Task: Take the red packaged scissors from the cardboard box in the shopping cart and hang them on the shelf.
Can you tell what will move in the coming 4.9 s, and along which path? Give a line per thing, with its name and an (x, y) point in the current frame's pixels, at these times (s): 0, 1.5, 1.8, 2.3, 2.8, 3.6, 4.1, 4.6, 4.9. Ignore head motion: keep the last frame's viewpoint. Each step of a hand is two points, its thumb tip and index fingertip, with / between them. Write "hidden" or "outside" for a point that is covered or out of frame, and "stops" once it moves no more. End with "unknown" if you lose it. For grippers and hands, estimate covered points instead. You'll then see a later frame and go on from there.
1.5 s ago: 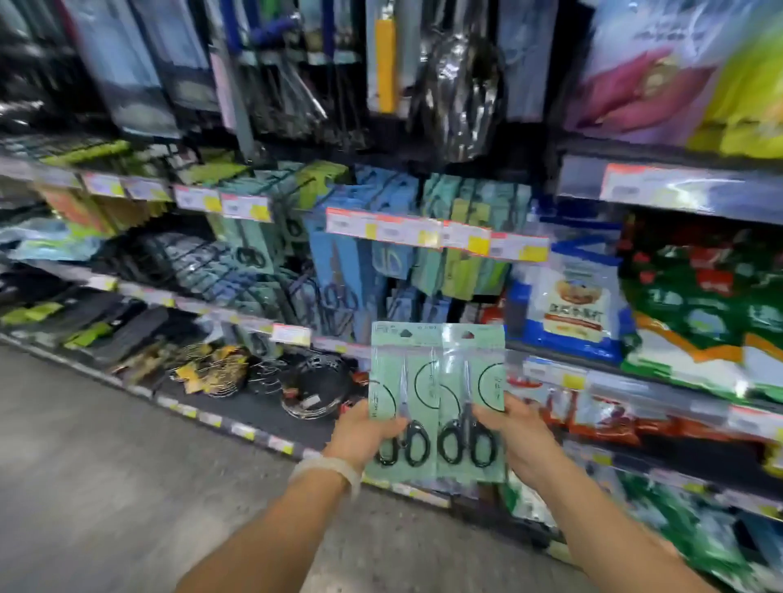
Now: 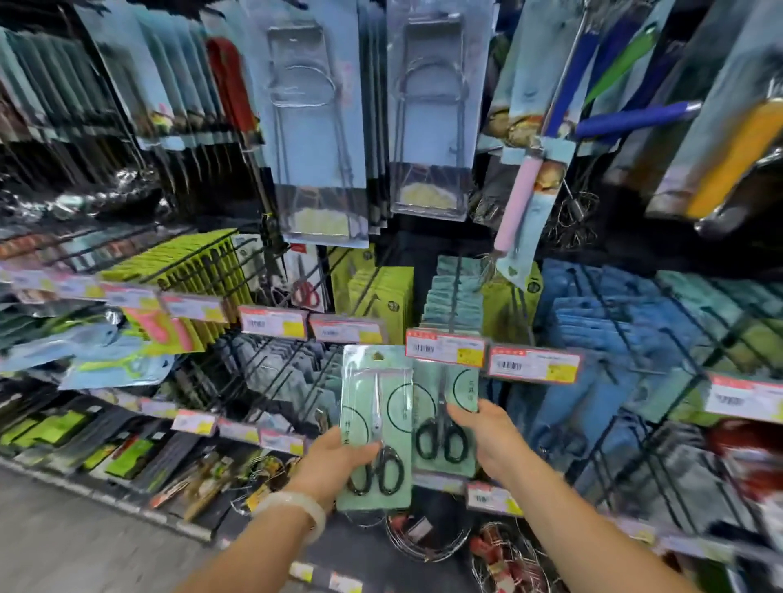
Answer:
green packaged black scissors: (376, 425) (440, 414) (442, 414) (447, 377) stops
left hand: (392, 433)/(372, 425) (419, 417)/(420, 413) (421, 412)/(423, 411) (475, 486)/(464, 427) outside unknown
right hand: (444, 403)/(445, 396) (455, 421)/(463, 407) (459, 416)/(470, 399) (505, 485)/(536, 453) outside unknown

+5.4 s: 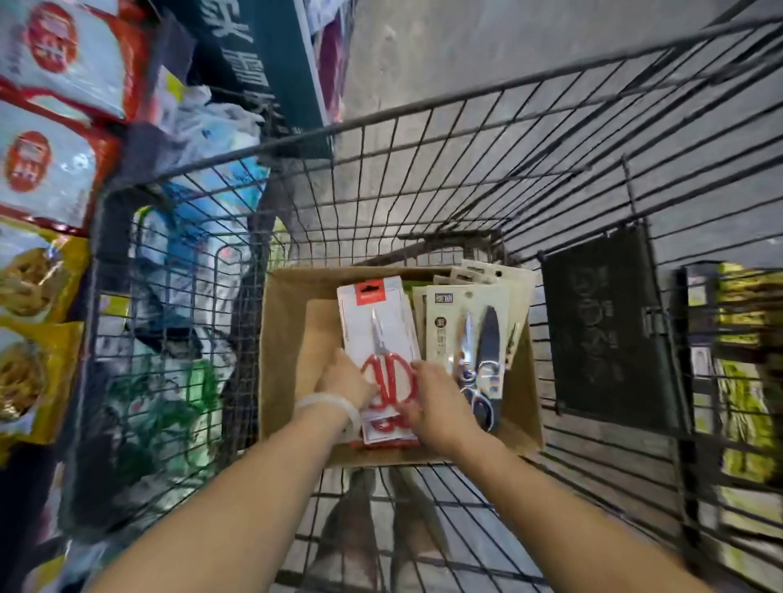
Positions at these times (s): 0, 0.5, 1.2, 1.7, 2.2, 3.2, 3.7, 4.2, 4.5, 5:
red scissors on white card: (378, 345) (317, 365) (278, 348) outside hidden hidden hidden hidden hidden hidden
red scissors on white card: (394, 422) (384, 369) (377, 347) (52, 532) hidden hidden hidden hidden hidden hidden
left hand: (379, 380)/(355, 357) (292, 397)/(293, 374) (268, 390)/(260, 374) outside unknown
right hand: (392, 399)/(399, 373) (383, 393)/(423, 364) (396, 373)/(396, 356) (127, 563)/(99, 531) unknown

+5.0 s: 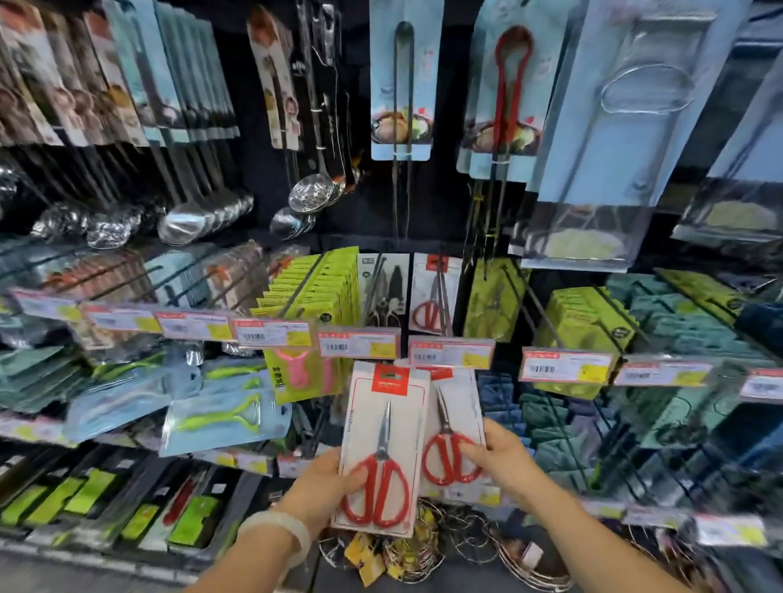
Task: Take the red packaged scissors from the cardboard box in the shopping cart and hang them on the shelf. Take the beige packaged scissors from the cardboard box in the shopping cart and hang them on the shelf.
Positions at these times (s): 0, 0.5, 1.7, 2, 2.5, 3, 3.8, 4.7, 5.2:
red scissors on white card: (383, 447) (375, 440) (438, 404) (432, 409) (440, 374) (440, 374) hidden hidden hidden
red scissors on white card: (450, 422) (445, 405) hidden hidden hidden hidden hidden hidden hidden
left hand: (370, 473)/(373, 462) (361, 459)/(364, 446) (418, 426)/(417, 420) (413, 431)/(415, 423) (441, 493)/(417, 439) outside/(687, 508) outside outside outside
right hand: (457, 449)/(454, 427) (444, 430)/(443, 418) (452, 424)/(453, 408) (447, 424)/(449, 407) (482, 481)/(506, 458) outside/(740, 554) outside outside outside

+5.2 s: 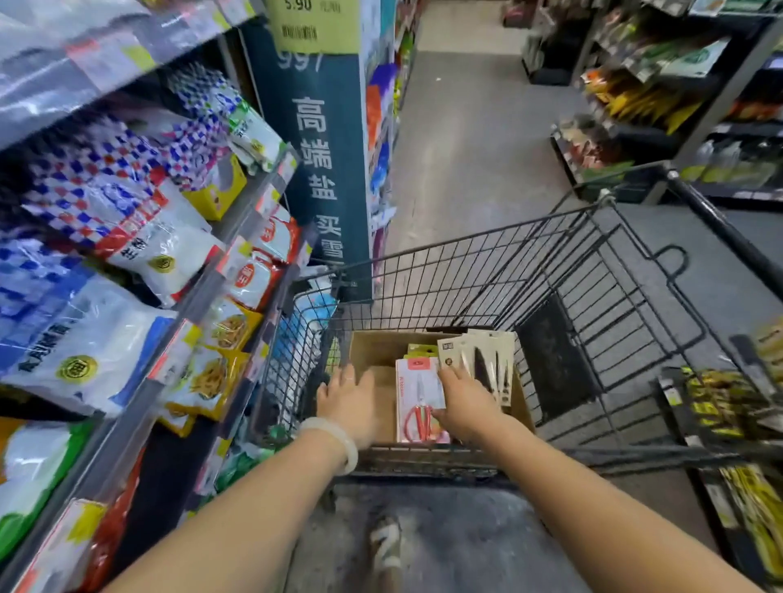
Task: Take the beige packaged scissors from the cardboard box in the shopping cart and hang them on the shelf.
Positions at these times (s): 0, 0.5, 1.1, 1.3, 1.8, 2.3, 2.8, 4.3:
red scissors in red-trimmed Kitchen pack: (421, 400) (421, 400) (414, 386) (399, 370) (369, 381) (365, 361) (317, 374) hidden
red scissors on white card: hidden hidden (425, 316) (425, 316) (412, 363) (406, 338) (367, 323) hidden
left hand: (374, 414)/(369, 364) (397, 406)/(385, 382) (405, 397)/(388, 386) (398, 379)/(391, 378) (367, 389)/(361, 386) (360, 371)/(356, 369) (323, 397)/(318, 386) unknown
right hand: (430, 410)/(436, 366) (427, 400)/(434, 397) (425, 403)/(432, 398) (410, 379)/(419, 382) (415, 411)/(434, 412) (427, 382)/(425, 375) (382, 352)/(372, 344) unknown

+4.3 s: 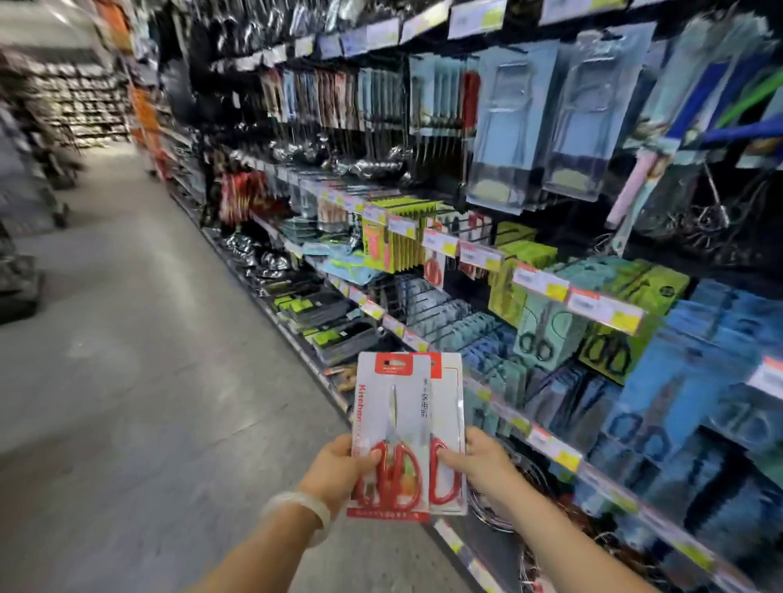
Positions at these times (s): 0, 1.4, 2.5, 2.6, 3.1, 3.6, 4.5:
red scissors in red-trimmed Kitchen pack: (391, 435) (363, 275) (368, 266) (368, 265) (378, 276) (392, 266) (406, 266)
red scissors on white card: (447, 432) (392, 247) (412, 257) (422, 253) (435, 228) stops
left hand: (382, 455)/(385, 445) (353, 284)/(360, 281) (362, 272)/(367, 270) (363, 271)/(367, 270) (370, 284)/(376, 284) (383, 277)/(389, 274) (395, 273)/(400, 273)
right hand: (439, 457)/(436, 439) (403, 272)/(406, 267) (419, 269)/(426, 270) (427, 263)/(438, 269) (381, 275)/(386, 279) (400, 270)/(399, 268) (414, 270)/(422, 273)

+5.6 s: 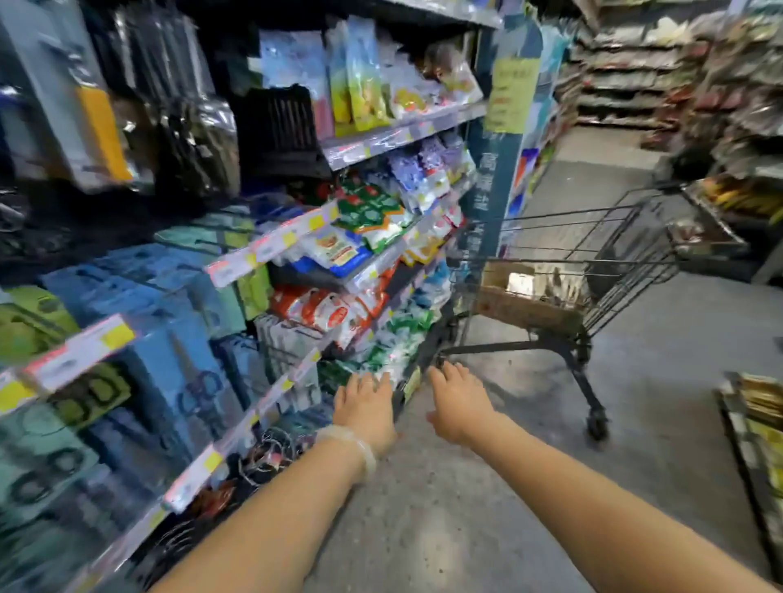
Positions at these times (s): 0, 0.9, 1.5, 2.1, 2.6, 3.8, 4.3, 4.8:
red scissors on white card: (521, 285) (521, 285) (521, 285) (521, 285) (512, 277) (492, 239) (465, 232) (399, 303)
red scissors on white card: hidden hidden hidden hidden (530, 280) (511, 241) (480, 226) (410, 274)
left hand: (398, 418)/(382, 364) (513, 250)/(508, 232) (514, 247)/(506, 241) (516, 279)/(508, 279) (510, 275)/(504, 277) (495, 241)/(491, 242) (472, 238)/(463, 238) (413, 310)/(400, 318)
right hand: (426, 406)/(431, 366) (536, 259)/(543, 247) (539, 251)/(541, 245) (523, 291)/(527, 298) (516, 283)/(518, 287) (513, 247)/(511, 247) (487, 234)/(482, 232) (420, 292)/(413, 285)

